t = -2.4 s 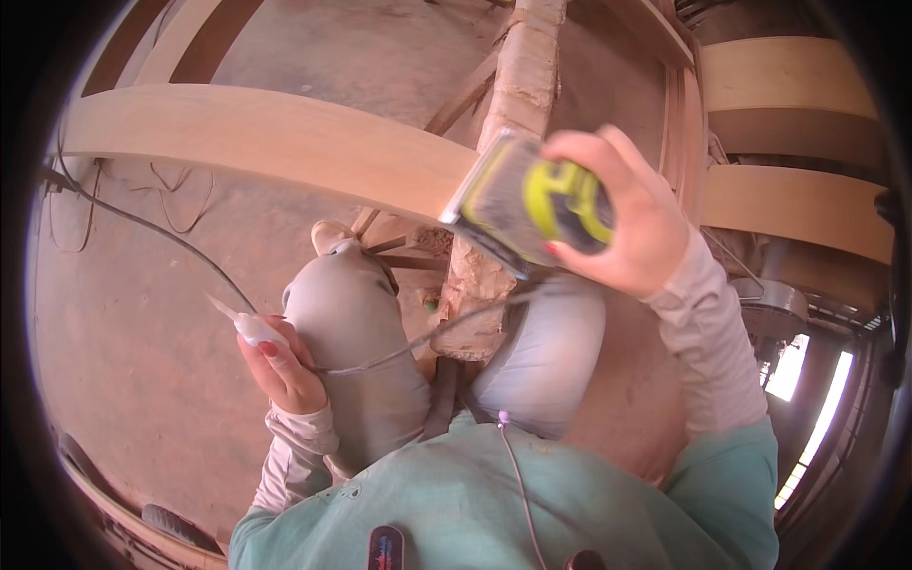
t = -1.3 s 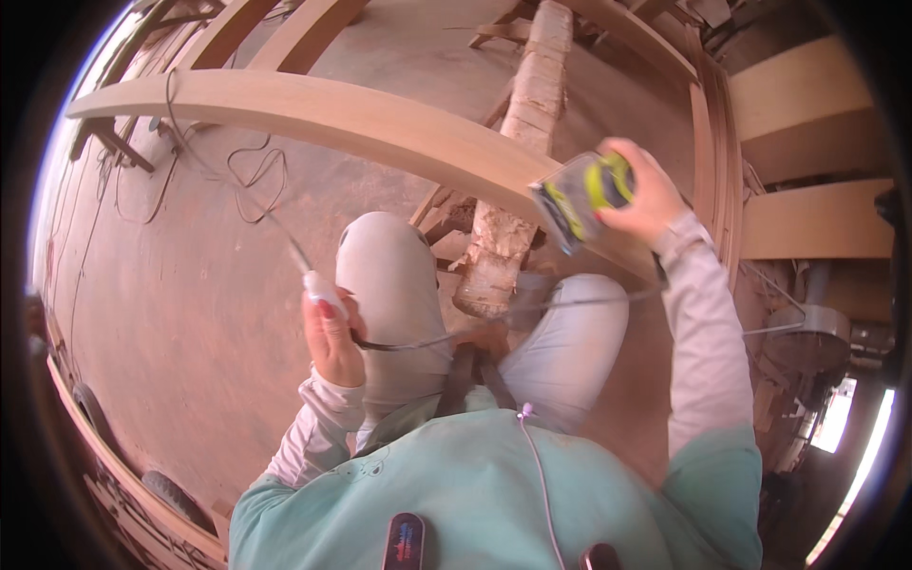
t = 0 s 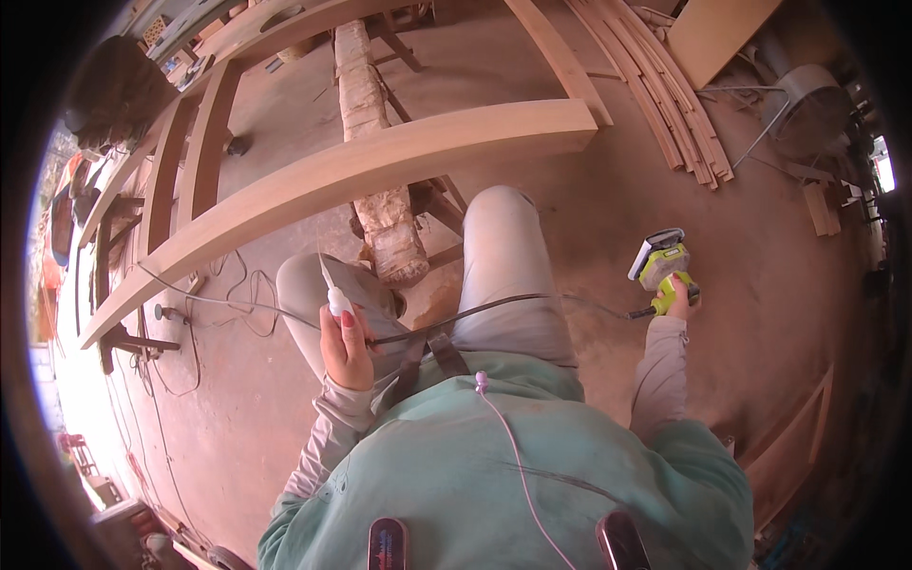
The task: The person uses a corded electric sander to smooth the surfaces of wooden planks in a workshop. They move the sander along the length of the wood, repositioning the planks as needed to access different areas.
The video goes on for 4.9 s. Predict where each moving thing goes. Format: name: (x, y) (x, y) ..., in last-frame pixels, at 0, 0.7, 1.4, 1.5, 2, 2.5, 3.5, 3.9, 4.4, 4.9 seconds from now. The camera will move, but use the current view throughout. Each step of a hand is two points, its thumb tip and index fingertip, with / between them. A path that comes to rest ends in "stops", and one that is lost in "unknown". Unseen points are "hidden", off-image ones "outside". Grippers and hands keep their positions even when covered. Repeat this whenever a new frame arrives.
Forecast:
green and grey corded electric sander: (664, 271) (647, 133) outside outside (193, 48) (164, 71) (212, 237) (184, 237) (166, 204) (172, 189)
small white glue bottle with long nozzle: (339, 302) (313, 212) (224, 302) (163, 331) (101, 417) (94, 421) (120, 353) (129, 311) (104, 318) (102, 310)
left hand: (343, 313)/(355, 312) (316, 215)/(331, 223) (225, 303)/(229, 306) (161, 330)/(170, 334) (97, 413)/(110, 415) (91, 416)/(103, 421) (118, 357)/(123, 367) (126, 317)/(129, 322) (103, 317)/(108, 327) (101, 311)/(107, 319)
right hand: (674, 275)/(693, 281) (661, 137)/(691, 133) outside outside (172, 39)/outside (144, 66)/(181, 17) (187, 248)/(226, 172) (179, 250)/(191, 199) (166, 218)/(172, 180) (171, 201)/(179, 165)

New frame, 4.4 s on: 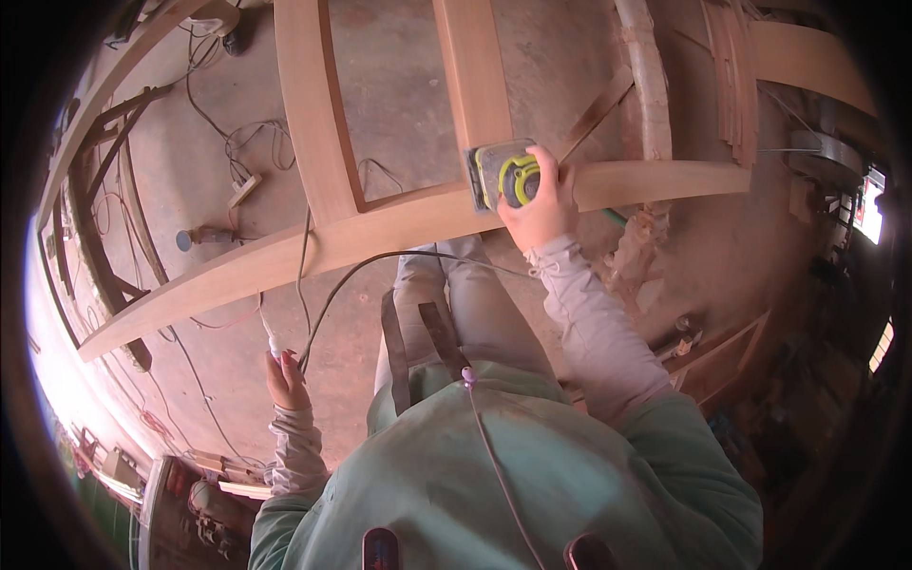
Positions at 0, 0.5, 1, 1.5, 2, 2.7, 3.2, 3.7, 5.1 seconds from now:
green and grey corded electric sander: (506, 177) (493, 143) (492, 112) (510, 197) (500, 45) (323, 201) (352, 238) (379, 286) (438, 306)
small white glue bottle with long nozzle: (275, 349) (269, 343) (275, 338) (223, 376) (176, 433) (125, 399) (128, 349) (158, 299) (290, 270)
left hand: (281, 350)/(290, 353) (278, 348)/(287, 346) (282, 343)/(290, 342) (229, 382)/(235, 375) (175, 433)/(188, 424) (129, 398)/(137, 391) (128, 350)/(139, 345) (162, 302)/(168, 296) (290, 281)/(281, 265)
right hand: (508, 196)/(532, 148) (499, 164)/(518, 112) (499, 127)/(520, 79) (513, 219)/(534, 173) (502, 50)/(527, 6) (338, 222)/(338, 171) (364, 269)/(371, 220) (387, 328)/(393, 282) (442, 343)/(468, 306)

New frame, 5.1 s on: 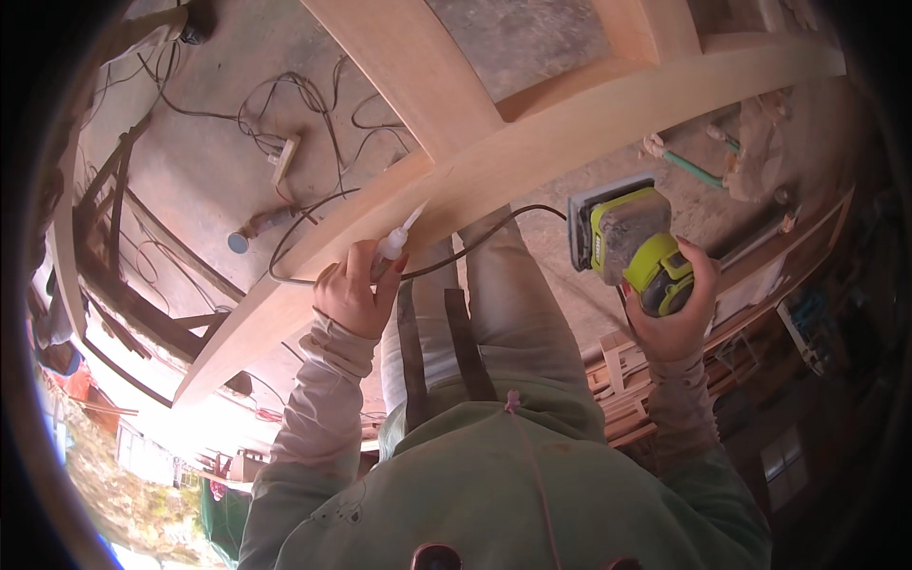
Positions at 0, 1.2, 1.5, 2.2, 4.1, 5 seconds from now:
green and grey corded electric sander: (630, 239) (583, 193) (484, 201) (452, 195) (582, 232) (635, 223)
small white glue bottle with long nozzle: (392, 245) (329, 270) (283, 311) (300, 293) (358, 271) (413, 210)
left hand: (398, 261)/(376, 244) (342, 278)/(324, 264) (293, 313)/(285, 302) (310, 298)/(295, 282) (364, 284)/(343, 270) (419, 227)/(397, 211)
right hand: (639, 288)/(680, 239) (599, 239)/(630, 174) (508, 261)/(504, 188) (494, 246)/(482, 178) (600, 268)/(611, 210) (657, 272)/(685, 215)

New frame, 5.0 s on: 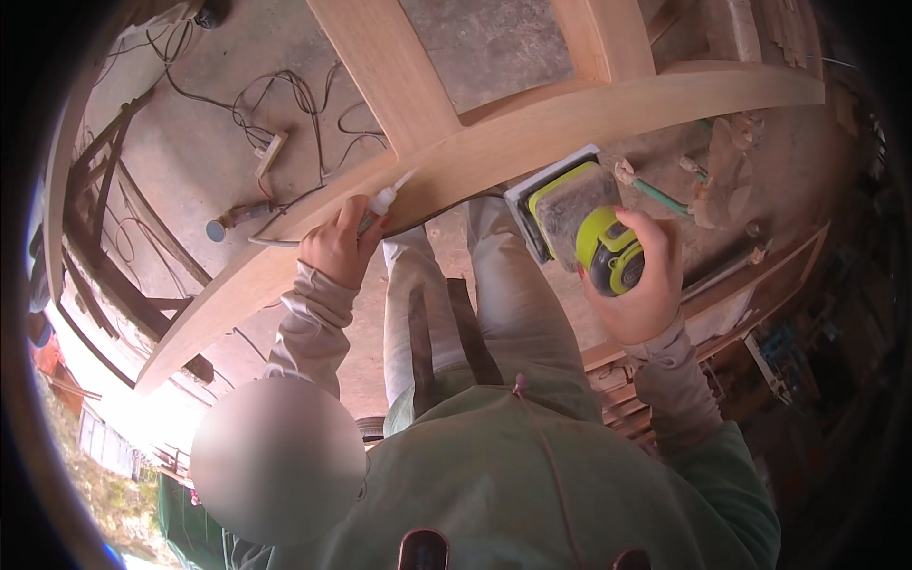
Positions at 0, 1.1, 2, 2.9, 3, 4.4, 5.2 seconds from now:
green and grey corded electric sander: (577, 219) (544, 193) (445, 172) (491, 171) (553, 135) (711, 179) (671, 213)
small white glue bottle with long nozzle: (380, 202) (379, 208) (333, 240) (321, 242) (317, 243) (450, 176) (422, 196)
left hand: (384, 219)/(366, 202) (377, 225)/(357, 210) (345, 246)/(328, 234) (333, 249)/(316, 231) (329, 247)/(312, 232) (471, 184)/(444, 172) (451, 201)/(412, 195)
right hand: (600, 269)/(622, 210) (565, 241)/(582, 172) (478, 227)/(461, 158) (507, 221)/(506, 152) (567, 178)/(590, 110) (711, 214)/(746, 179) (670, 244)/(703, 216)

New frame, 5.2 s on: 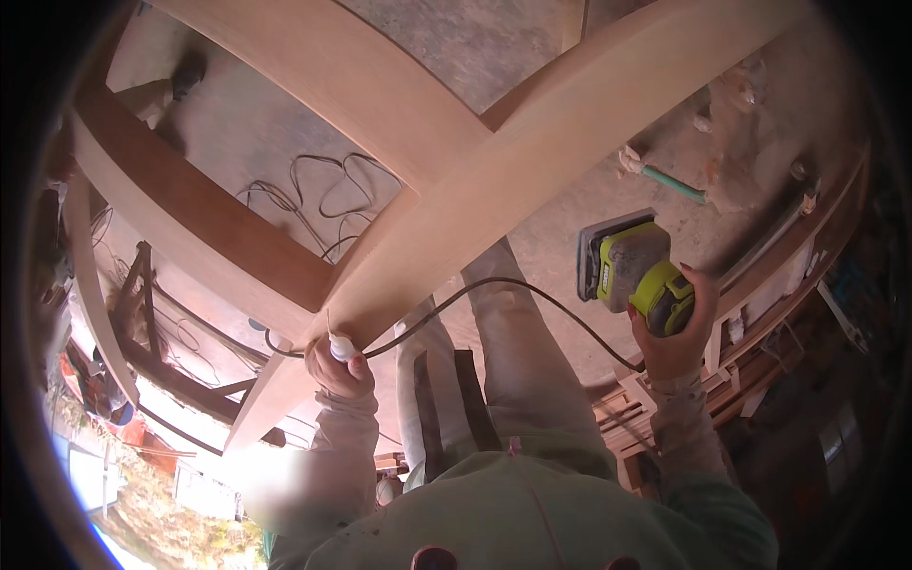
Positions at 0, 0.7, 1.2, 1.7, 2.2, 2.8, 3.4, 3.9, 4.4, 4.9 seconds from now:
green and grey corded electric sander: (637, 271) (640, 270) (405, 166) outside (486, 207) outside (536, 190) (686, 56) (661, 48) (684, 52)
small white glue bottle with long nozzle: (341, 346) (367, 340) (400, 337) (413, 336) (410, 333) (375, 320) (315, 332) (278, 314) (302, 349) (265, 384)
left hand: (356, 353)/(341, 336) (383, 344)/(359, 328) (410, 347)/(388, 330) (420, 350)/(399, 329) (419, 347)/(398, 326) (385, 331)/(370, 314) (325, 336)/(314, 325) (292, 321)/(284, 307) (306, 358)/(308, 356) (270, 393)/(284, 381)
right hand: (641, 310)/(682, 268) (645, 317)/(693, 268) (467, 212)/(408, 97) unknown

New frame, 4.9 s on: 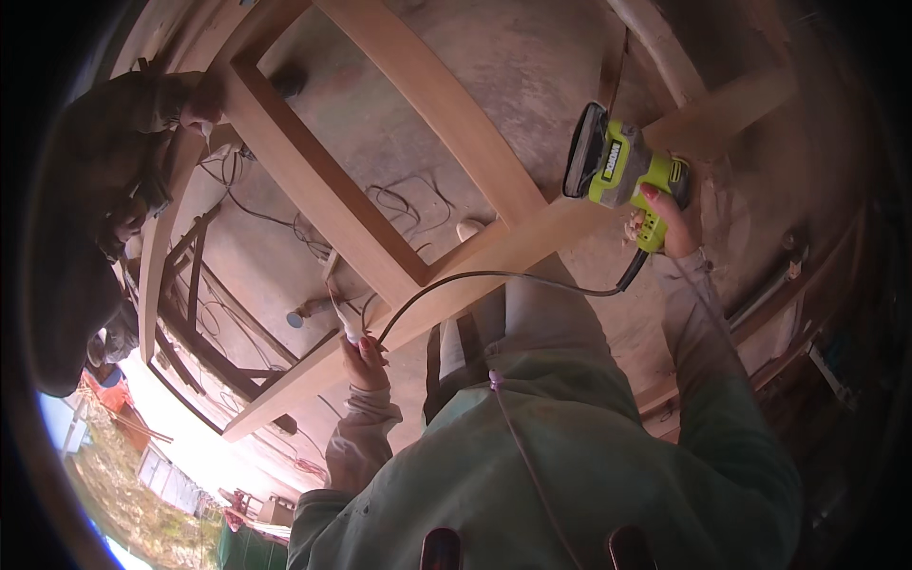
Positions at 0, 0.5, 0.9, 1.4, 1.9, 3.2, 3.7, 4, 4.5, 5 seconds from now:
green and grey corded electric sander: (624, 168) (659, 238) (659, 195) (590, 72) (575, 81) (499, 115) (513, 147) (512, 144) (520, 139) (520, 214)
small white glue bottle with long nozzle: (353, 332) (359, 318) (368, 302) (400, 306) (439, 271) (408, 339) (390, 324) (384, 323) (405, 341) (406, 362)
left hand: (360, 336)/(364, 336) (365, 324)/(366, 324) (377, 308)/(379, 304) (407, 303)/(413, 308) (445, 265)/(442, 274) (412, 336)/(422, 344) (392, 321)/(403, 329) (385, 319)/(396, 324) (410, 340)/(421, 343) (414, 365)/(422, 364)
right hand: (648, 190)/(666, 157) (668, 265)/(708, 227) (672, 225)/(704, 179) (611, 69)/(625, 50) (593, 77)/(612, 48) (517, 117)/(521, 93) (521, 139)/(528, 114) (523, 138)/(526, 112) (540, 158)/(530, 102) (546, 239)/(527, 192)

